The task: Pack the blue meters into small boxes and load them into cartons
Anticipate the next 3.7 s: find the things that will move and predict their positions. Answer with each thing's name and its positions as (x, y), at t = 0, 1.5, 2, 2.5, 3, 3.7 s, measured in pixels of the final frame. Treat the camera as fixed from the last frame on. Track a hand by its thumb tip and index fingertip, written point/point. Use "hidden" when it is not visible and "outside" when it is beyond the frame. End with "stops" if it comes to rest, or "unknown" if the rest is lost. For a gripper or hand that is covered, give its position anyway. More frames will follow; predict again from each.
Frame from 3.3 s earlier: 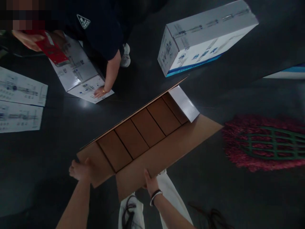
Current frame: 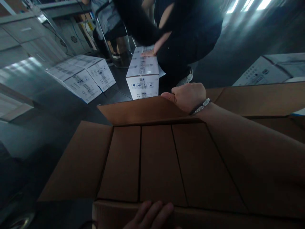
large open cardboard carton: (186, 162) (189, 171) (195, 163) (199, 157) (199, 157) (194, 172)
small brown box: (122, 162) (122, 162) (122, 162) (122, 162) (124, 169) (123, 160)
left hand: outside/(179, 222) (150, 107)/(148, 109) (114, 137)/(116, 127) (102, 144)/(108, 137) (100, 186)/(95, 165) (104, 196)/(98, 168)
right hand: (159, 95)/(175, 99) (181, 99)/(184, 100) (159, 153)/(155, 148) (127, 165)/(121, 153) (102, 165)/(108, 162) (157, 159)/(152, 158)

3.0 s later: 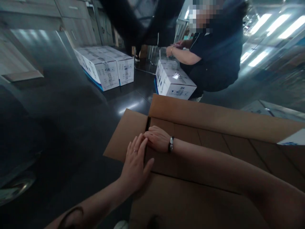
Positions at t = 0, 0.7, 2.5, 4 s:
large open cardboard carton: (210, 156) (212, 166) (218, 162) (214, 157)
small brown box: (158, 151) (159, 142) hidden hidden
small brown box: (186, 137) (186, 137) (186, 137) (178, 146)
left hand: (150, 155)/(147, 138) (150, 164)/(147, 142) (145, 186)/(158, 170) (172, 174)/(165, 144)
right hand: (143, 142)/(146, 142) (204, 143)/(202, 141) (282, 176)/(269, 164) (189, 153)/(190, 144)

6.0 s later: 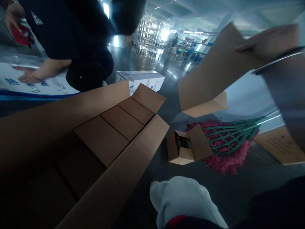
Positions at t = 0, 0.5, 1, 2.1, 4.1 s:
large open cardboard carton: hidden (100, 155) (95, 161) (95, 161) (99, 147)
small brown box: (101, 140) (101, 140) (106, 141) (92, 155) (195, 148)

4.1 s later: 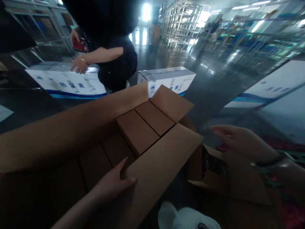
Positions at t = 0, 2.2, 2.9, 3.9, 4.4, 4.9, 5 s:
large open cardboard carton: (110, 153) (121, 148) (121, 148) (111, 146) (110, 145) (106, 149) (106, 149)
small brown box: (154, 117) (159, 115) (151, 124) hidden hidden (208, 176) (206, 177)
left hand: (132, 178)/(125, 157) (163, 136)/(158, 126) (160, 144)/(151, 131) (166, 160)/(158, 137) (161, 160)/(161, 137) stops
right hand: (195, 129)/(189, 126) (209, 101)/(209, 98) (138, 107)/(138, 106) unknown

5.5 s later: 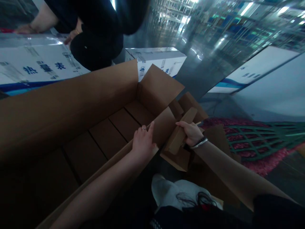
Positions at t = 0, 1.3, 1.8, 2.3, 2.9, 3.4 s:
large open cardboard carton: (93, 134) (110, 136) (91, 144) (78, 158) stops
small brown box: (48, 178) (48, 178) (48, 178) (47, 198) (43, 200) outside
left hand: (154, 144)/(152, 123) (81, 226)/(82, 186) (92, 211)/(92, 182) outside/(94, 197) (89, 222)/(96, 189) outside/(84, 188)
right hand: (177, 125)/(179, 123) (102, 146)/(102, 146) (47, 186)/(41, 164) (41, 170)/(45, 167) (38, 176)/(45, 173) outside

